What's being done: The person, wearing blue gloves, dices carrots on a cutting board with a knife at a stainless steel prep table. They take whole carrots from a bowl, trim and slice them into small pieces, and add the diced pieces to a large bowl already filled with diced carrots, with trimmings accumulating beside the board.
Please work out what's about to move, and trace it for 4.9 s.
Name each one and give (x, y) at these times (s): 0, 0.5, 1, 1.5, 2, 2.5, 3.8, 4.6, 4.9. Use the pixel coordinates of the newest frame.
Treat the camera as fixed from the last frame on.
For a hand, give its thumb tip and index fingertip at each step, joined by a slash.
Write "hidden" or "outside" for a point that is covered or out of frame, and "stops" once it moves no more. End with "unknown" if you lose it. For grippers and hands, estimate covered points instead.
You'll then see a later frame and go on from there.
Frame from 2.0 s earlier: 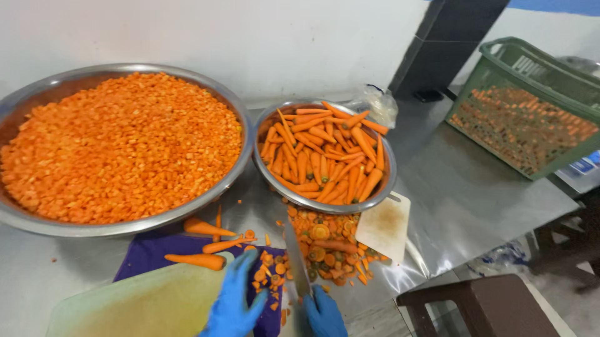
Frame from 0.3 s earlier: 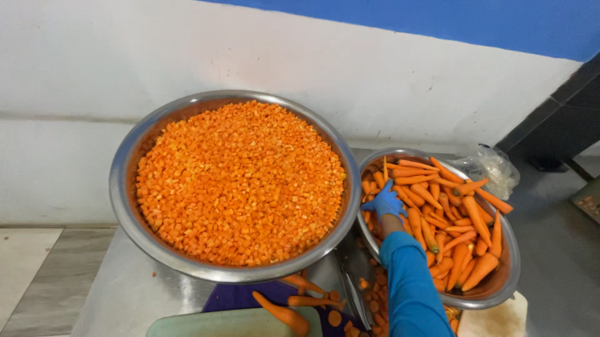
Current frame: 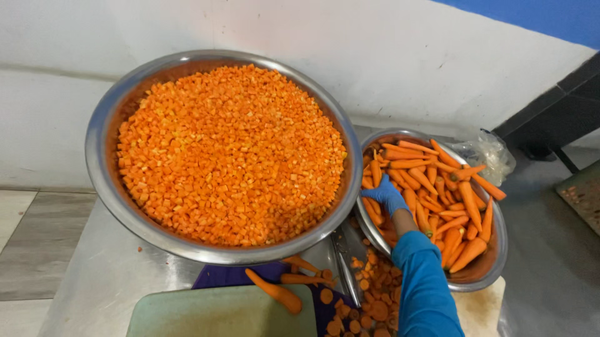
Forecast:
kitchen knife: (345, 273) (345, 273) (345, 273) (345, 273) (345, 273) (345, 273) (338, 242) (296, 323) (282, 321)
bunch of whole carrots: (377, 202) (381, 214) (416, 222) (225, 272) (215, 267) stops
whole carrot: hidden hidden hidden hidden (231, 310) (231, 310) outside (245, 334) outside
right hand: (351, 194)/(382, 165) (349, 197)/(352, 170) (407, 228)/(409, 194) (256, 283)/(243, 245) outside outside (326, 242)/(343, 224) outside/(309, 336) outside/(293, 330)

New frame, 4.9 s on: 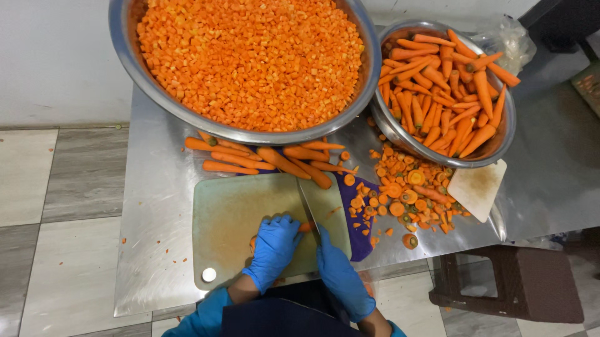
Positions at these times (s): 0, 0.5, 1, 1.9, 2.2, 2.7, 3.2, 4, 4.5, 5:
kitchen knife: (310, 215) (348, 217) (307, 219) (305, 228) (367, 214) (295, 240) (286, 230) (279, 207) (277, 214) (271, 224)
whole carrot: (281, 233) (280, 234) (286, 240) (288, 252) (280, 253) (284, 251) (282, 244) hidden hidden hidden
thin carrot piece: hidden hidden hidden hidden hidden hidden hidden (254, 230) (267, 230) (268, 241)
left hand: (302, 234)/(297, 229) (293, 243)/(294, 228) (300, 242)/(297, 225) (305, 255)/(296, 236) (287, 259)/(282, 241) (284, 259)/(282, 243) (278, 256)/(279, 235) (259, 233)/(254, 216) (273, 233)/(269, 220) (273, 246)/(266, 230)
right hand: (316, 247)/(320, 222) (344, 240)/(355, 217) (318, 252)/(321, 225) (316, 257)/(321, 235) (361, 248)/(377, 221) (312, 282)/(313, 258) (294, 263)/(301, 240) (283, 222)/(287, 206) (296, 247)/(297, 227) (295, 264)/(295, 241)

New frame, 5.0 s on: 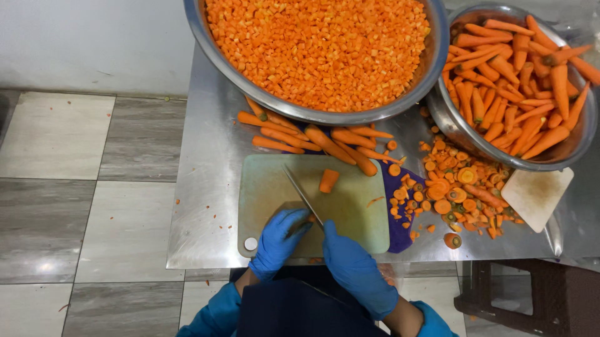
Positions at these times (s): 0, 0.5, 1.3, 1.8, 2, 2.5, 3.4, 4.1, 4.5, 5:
kitchen knife: (308, 204) (310, 210) (316, 213) (306, 207) (302, 209) (301, 203) (304, 202) (304, 208) (298, 218) (319, 211)
thin carrot piece: (306, 220) (313, 219) (309, 223) (306, 221) (306, 219) (307, 218) (311, 222) (293, 215) (293, 215) (297, 219)
left hand: (309, 226)/(305, 209) (311, 229)/(306, 210) (312, 227)/(310, 212) (308, 226)/(305, 212) (306, 226)/(302, 210) (303, 226)/(306, 211) (312, 230)/(311, 219) (272, 206)/(275, 182) (266, 215)/(279, 185) (287, 221)/(299, 205)
right hand: (328, 247)/(330, 224) (322, 247)/(328, 227) (332, 252)/(337, 231) (323, 256)/(327, 229) (318, 254)/(322, 228) (315, 246)/(320, 226) (318, 239)/(323, 220) (327, 244)/(327, 224) (323, 253)/(320, 233) (334, 242)/(339, 227)

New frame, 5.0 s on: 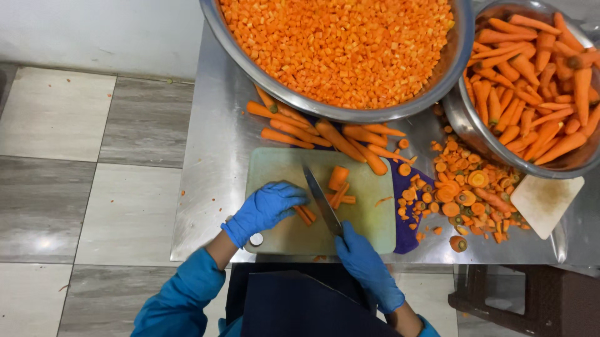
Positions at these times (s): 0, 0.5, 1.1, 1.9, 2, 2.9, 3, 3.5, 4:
kitchen knife: (324, 206) (305, 194) (292, 193) (295, 236) (268, 213) (299, 203) (296, 208) (292, 207) (314, 198)
carrot strip: (338, 196) (338, 196) (338, 196) (338, 196) (343, 194) (294, 218) (294, 218) (294, 223) (293, 215)
left hand: (292, 215)/(306, 199) (291, 223)/(293, 208) (293, 221)/(284, 212) (306, 218)/(302, 200) (341, 217)/(337, 202) (274, 218)/(276, 194) (276, 216)/(275, 191) (283, 223)/(276, 192) (291, 227)/(285, 209)
right hand: (338, 237)/(343, 222) (323, 230)/(327, 212) (311, 227)/(315, 209) (306, 249)/(310, 242) (296, 253)/(300, 249) (323, 236)/(326, 223) (325, 240)/(325, 222) (319, 238)/(321, 224) (324, 231)/(332, 218)

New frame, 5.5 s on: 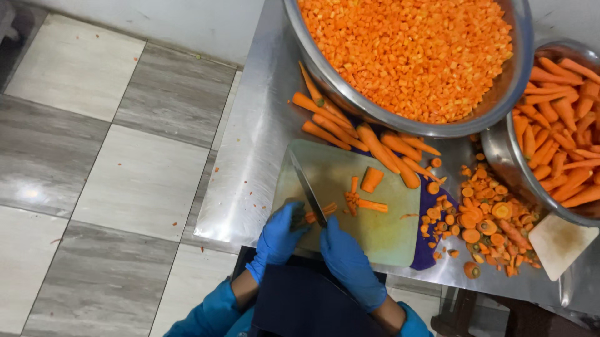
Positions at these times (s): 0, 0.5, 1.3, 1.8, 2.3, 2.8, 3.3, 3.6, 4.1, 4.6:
kitchen knife: (311, 197) (306, 228) (340, 195) (319, 205) (320, 213) (334, 202) (322, 194) (323, 185) (331, 190) (331, 194)
carrot strip: (372, 206) (372, 206) (322, 219) (329, 215) (329, 215) (333, 215) (329, 217) (329, 212) (327, 218) (326, 217)
left hand: (307, 229)/(301, 206) (313, 210)/(312, 191) (316, 220)/(330, 210) (307, 209)/(316, 178) (305, 212)/(321, 181) (315, 213)/(325, 200) (317, 211)/(325, 202) (321, 208)/(328, 198) (318, 213)/(322, 205) (315, 217)/(325, 202)
right hand: (320, 235)/(327, 219) (314, 243)/(319, 231) (345, 223)/(351, 218) (333, 242)/(339, 228) (333, 254)/(339, 235) (344, 239)/(349, 227) (331, 234)/(339, 219) (330, 221)/(337, 213) (340, 222)/(339, 211) (344, 222)/(337, 210)

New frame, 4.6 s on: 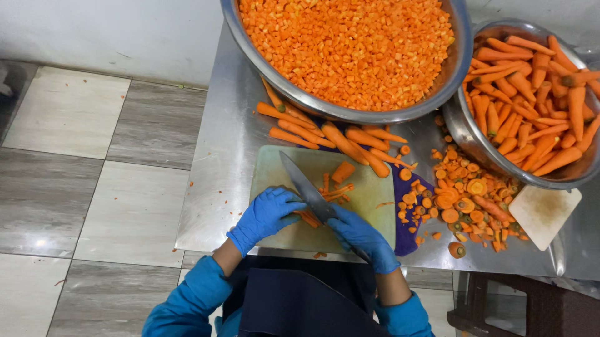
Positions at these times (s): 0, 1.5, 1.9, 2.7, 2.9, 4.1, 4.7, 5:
kitchen knife: (312, 196) (299, 196) (301, 199) (294, 204) (289, 211) (333, 201) (319, 196) (320, 197)
thick carrot chunk: (343, 171) (343, 171) (343, 171) (343, 171) (343, 171) (298, 210) (309, 220) (311, 219)
left hand: (299, 220)/(307, 204) (298, 232)/(296, 219) (297, 235)/(294, 216) (293, 232)/(287, 214) (283, 223)/(275, 206) (299, 212)/(294, 185) (306, 219)/(306, 196) (314, 232)/(313, 205)
right hand: (328, 221)/(321, 211) (314, 232)/(321, 216) (313, 236)/(319, 220) (307, 235)/(312, 224) (302, 244)/(309, 236) (334, 225)/(340, 219) (325, 225)/(330, 223) (325, 227)/(331, 223)

